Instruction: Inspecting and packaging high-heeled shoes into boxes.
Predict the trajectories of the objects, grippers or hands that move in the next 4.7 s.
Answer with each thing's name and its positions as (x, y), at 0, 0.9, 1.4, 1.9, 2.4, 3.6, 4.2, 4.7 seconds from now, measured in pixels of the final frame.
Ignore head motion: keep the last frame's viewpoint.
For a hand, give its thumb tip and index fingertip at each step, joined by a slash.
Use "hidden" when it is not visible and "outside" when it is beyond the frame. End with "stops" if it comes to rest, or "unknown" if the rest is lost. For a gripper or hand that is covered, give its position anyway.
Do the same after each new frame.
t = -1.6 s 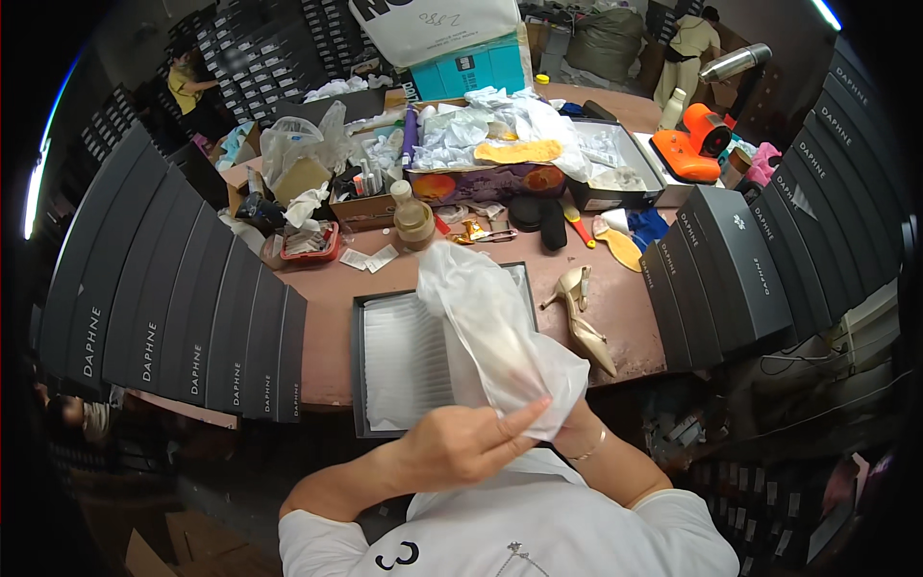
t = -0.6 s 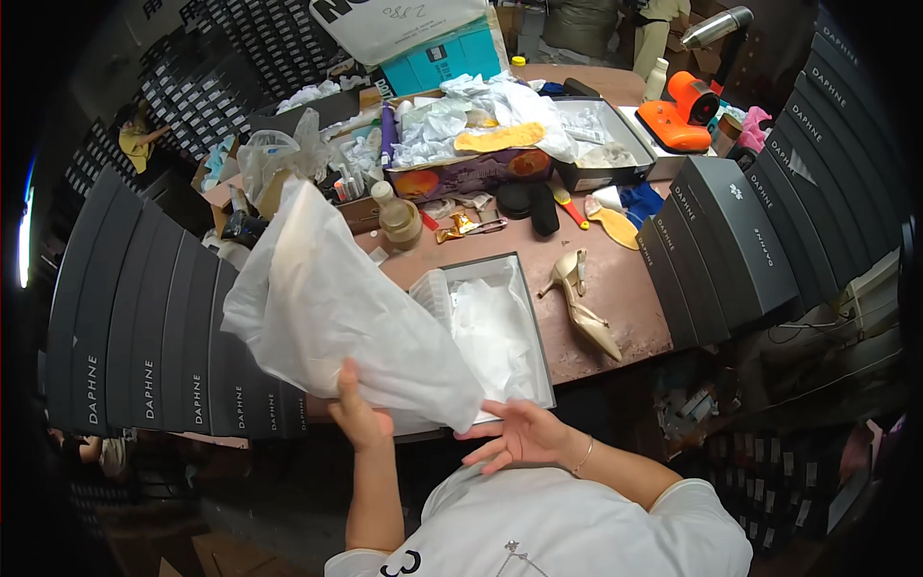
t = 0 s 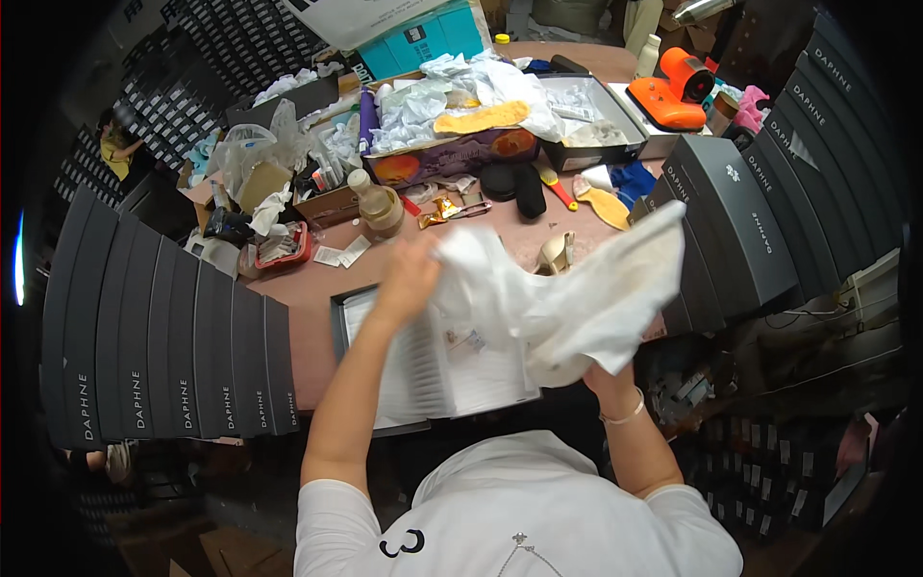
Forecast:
cream high-heeled shoe: (627, 296) (509, 319) (461, 327) (461, 327) (461, 327) (461, 327) (455, 316) (453, 319)
white translucent shoe bag: (610, 306) (450, 381) (450, 381) (450, 381) (450, 381) (450, 381) (475, 331) (461, 335)
cream high-heeled shoe: (555, 255) (505, 309) (519, 396) (444, 378) (436, 365) (554, 293) (598, 276) (598, 276)
white translucent shoe bag: (479, 278) (374, 317) (374, 317) (374, 317) (374, 317) (560, 306) (603, 282) (603, 282)
white ribbed foam sheet: (430, 364) (430, 364) (430, 364) (430, 364) (430, 364) (430, 364) (430, 364) (422, 338)
left hand: (434, 268)/(438, 256) (414, 341)/(452, 319) (545, 416)/(542, 398) (387, 324)/(385, 321) (384, 331)/(384, 323) (531, 431)/(537, 411) (474, 368)/(478, 364) (476, 367)/(479, 364)
right hand: (566, 331)/(561, 310) (539, 369)/(539, 335) (616, 407)/(572, 390) (515, 356)/(478, 370) (527, 329)/(481, 342) (548, 294)/(528, 279) (493, 336)/(491, 324) (529, 306)/(529, 305)

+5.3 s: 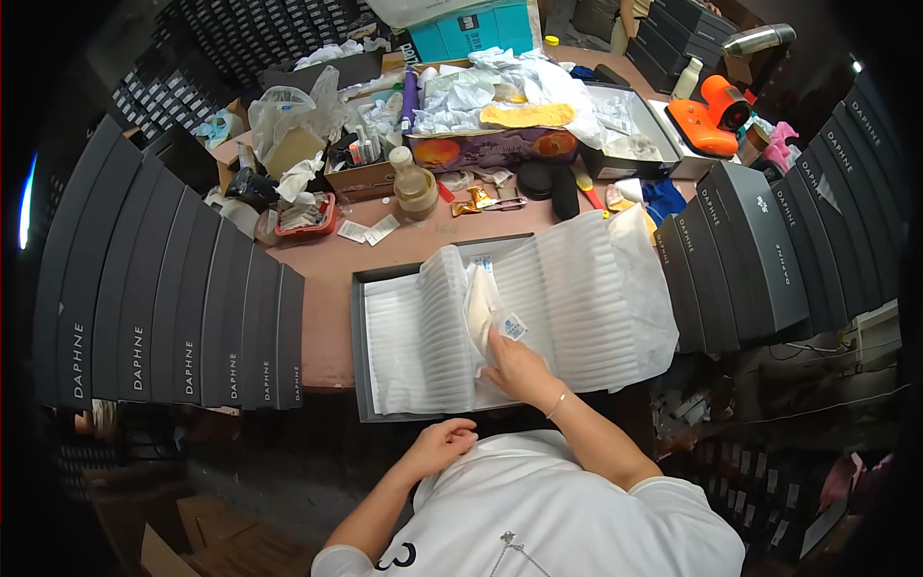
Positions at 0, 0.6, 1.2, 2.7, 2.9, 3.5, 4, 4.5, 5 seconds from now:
cream high-heeled shoe: (626, 281) (626, 281) (615, 288) (504, 299) (498, 289) (479, 308) hidden hidden hidden
white translucent shoe bag: (643, 281) (643, 281) (626, 295) (503, 310) (499, 302) (481, 317) hidden hidden hidden
dark gray DAPHNE shoebox lid: (399, 346) (399, 346) (399, 346) (399, 346) (399, 346) (396, 341) (446, 289) (496, 318) (500, 318)
white ribbed foam sheet: (512, 320) (487, 332) (527, 324) (553, 315) (553, 315) (499, 309) (525, 339) hidden hidden
left hand: (470, 436)/(476, 426) (472, 406)/(476, 376) (500, 338)/(498, 311) (527, 306)/(515, 290) (535, 305)/(518, 294) (457, 362)/(443, 351) (429, 369)/(442, 347) (467, 335)/(447, 320) (470, 351)/(476, 345)
right hand: (487, 365)/(494, 342) (506, 345)/(508, 317) (641, 350)/(672, 330) (531, 333)/(541, 299) (554, 361)/(546, 346) (507, 337)/(507, 300) (564, 328)/(545, 291) (537, 306)/(540, 308) (546, 359)/(544, 335)

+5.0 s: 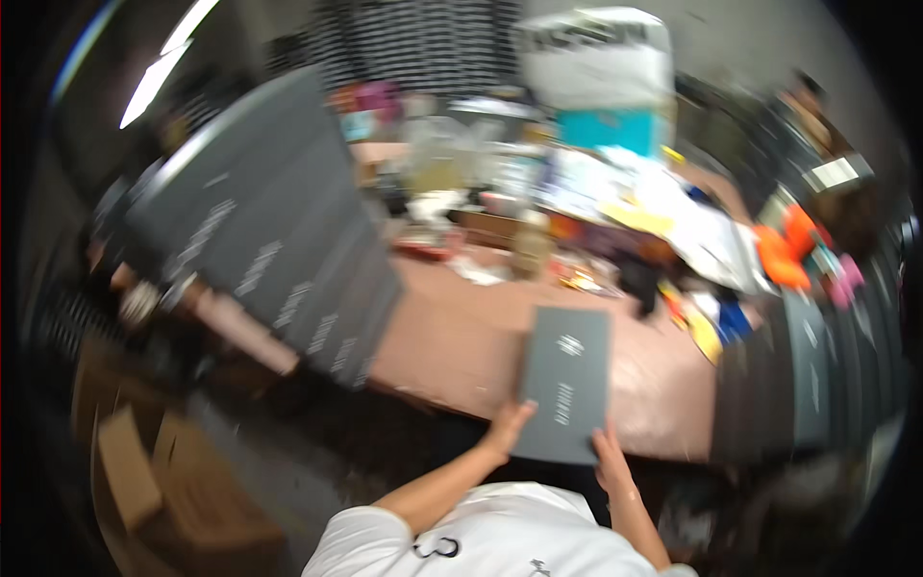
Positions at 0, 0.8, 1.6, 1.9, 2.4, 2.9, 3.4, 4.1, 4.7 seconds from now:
dark gray shoebox base: (238, 188) (238, 188) (238, 188) (231, 204) (516, 368) (570, 389) (567, 376) stops
dark gray DAPHNE shoebox lid: (216, 156) (216, 156) (216, 156) (206, 168) (515, 357) (578, 365) (542, 298) (432, 367) (432, 367)
white ribbed foam sheet: hidden hidden hidden hidden hidden (552, 436) (568, 370) (565, 361) (482, 356)
left hand: (529, 404)/(534, 403) (635, 473)/(650, 448) (83, 200)/(92, 196) (122, 201)/(141, 193) (467, 402)/(455, 371) (510, 378)/(512, 373) (496, 352)/(514, 302) (508, 470)/(517, 457) (526, 391)/(523, 365)

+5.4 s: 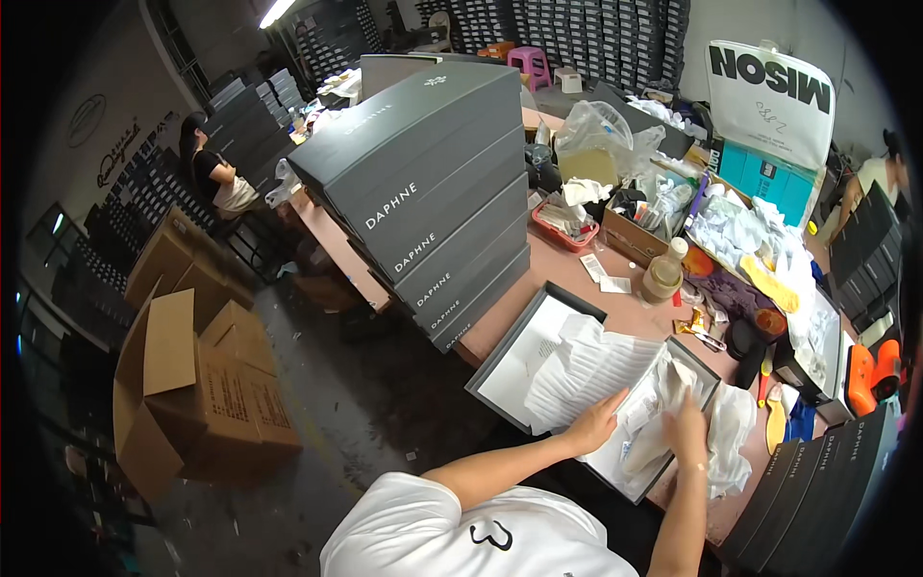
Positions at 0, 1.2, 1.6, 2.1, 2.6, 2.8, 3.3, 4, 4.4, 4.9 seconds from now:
dark gray shoebox base: (652, 418) (624, 403) (640, 417) stops
white ribbed foam sheet: (594, 375) (583, 367) (613, 378) (613, 378) (613, 378) (613, 378) (622, 380) (627, 380) (630, 393) (625, 389)
cream high-heeled shoe: (681, 397) (754, 469) (753, 486) stops
white translucent shoe bag: (666, 404) (751, 436) stops
left hand: (612, 417)/(623, 387) (577, 418)/(594, 400) (598, 423)/(614, 400) (612, 430)/(630, 408) (609, 448)/(635, 416) (616, 453)/(641, 421) (642, 439)/(654, 397) (618, 459)/(638, 432) (617, 456)/(626, 447) (620, 416)/(620, 409)
right hand: (676, 413)/(695, 386) (735, 423)/(746, 401) (698, 418)/(702, 409) (639, 414)/(645, 406) (652, 400)/(657, 391) (653, 395)/(656, 388) (682, 389)/(683, 385) (644, 435)/(648, 424) (636, 435)/(642, 428) (657, 423)/(658, 417)

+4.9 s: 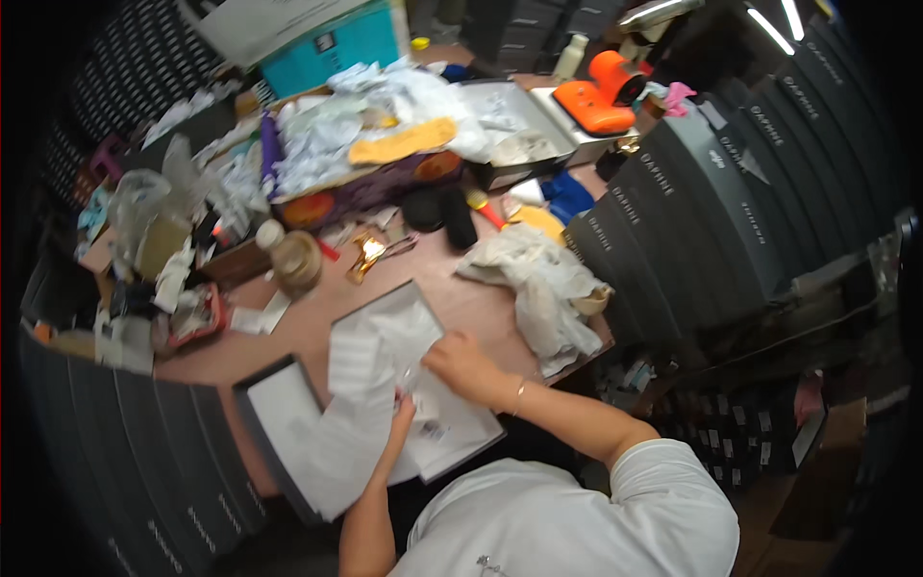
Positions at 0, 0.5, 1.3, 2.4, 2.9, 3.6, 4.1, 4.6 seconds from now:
dark gray shoebox base: (418, 378) (418, 378) (418, 378) (443, 379) (414, 393) (397, 402) stops
white ribbed foam sheet: (375, 404) (363, 413) (419, 389) (418, 400) (414, 410) (471, 388) stops
cream high-heeled shoe: (584, 294) (584, 294) (584, 294) (584, 294) (584, 294) (587, 286) (536, 296) (388, 435)
white translucent shoe bag: (534, 270) (534, 270) (534, 270) (534, 270) (534, 270) (530, 270) (452, 294) (322, 427)
left hand: (405, 400)/(398, 397) (423, 403)/(415, 383) (400, 410)/(370, 378) (394, 405)/(363, 388) (377, 393)/(348, 374) (444, 439)/(432, 414) (408, 386)/(386, 321) (218, 449)/(230, 418)
right hand: (438, 370)/(433, 364) (469, 373)/(472, 339) (530, 407)/(520, 416) (484, 369)/(476, 347) (454, 378)/(450, 354) (563, 300)/(563, 283) (558, 309)/(535, 292) (427, 433)/(415, 403)

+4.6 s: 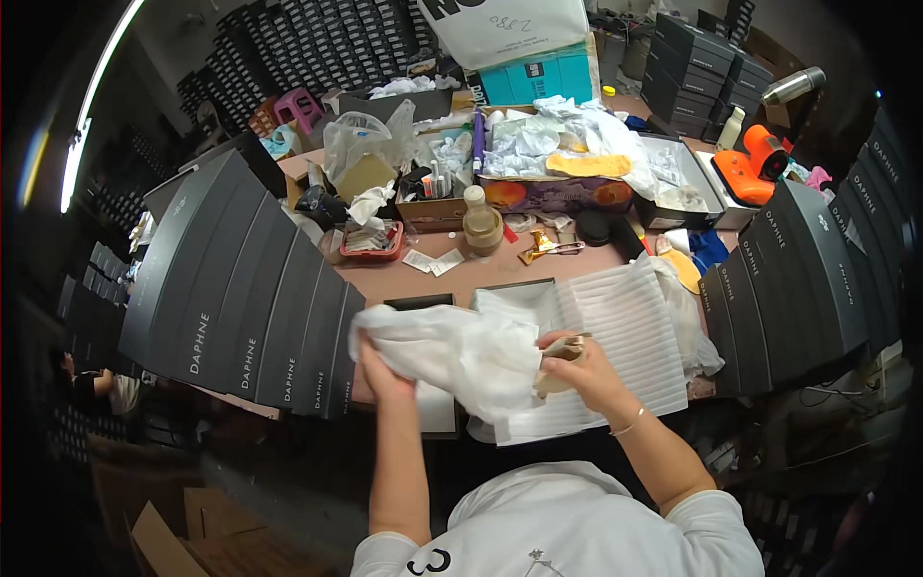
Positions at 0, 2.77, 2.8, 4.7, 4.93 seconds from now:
cream high-heeled shoe: (512, 364) (517, 398) (515, 398) (459, 398) (492, 387)
white translucent shoe bag: (450, 355) (407, 314) stops
white shoe toe insert: hidden hidden hidden (509, 377) (535, 360)
left hand: (353, 327)/(377, 312) (478, 380)/(516, 367) (475, 380)/(513, 367) (422, 381)/(463, 368) (446, 379)/(485, 364)
right hand: (547, 366)/(545, 345) (502, 379)/(495, 371) (507, 382)/(500, 374) (511, 386)/(513, 375) (469, 399)/(480, 378)

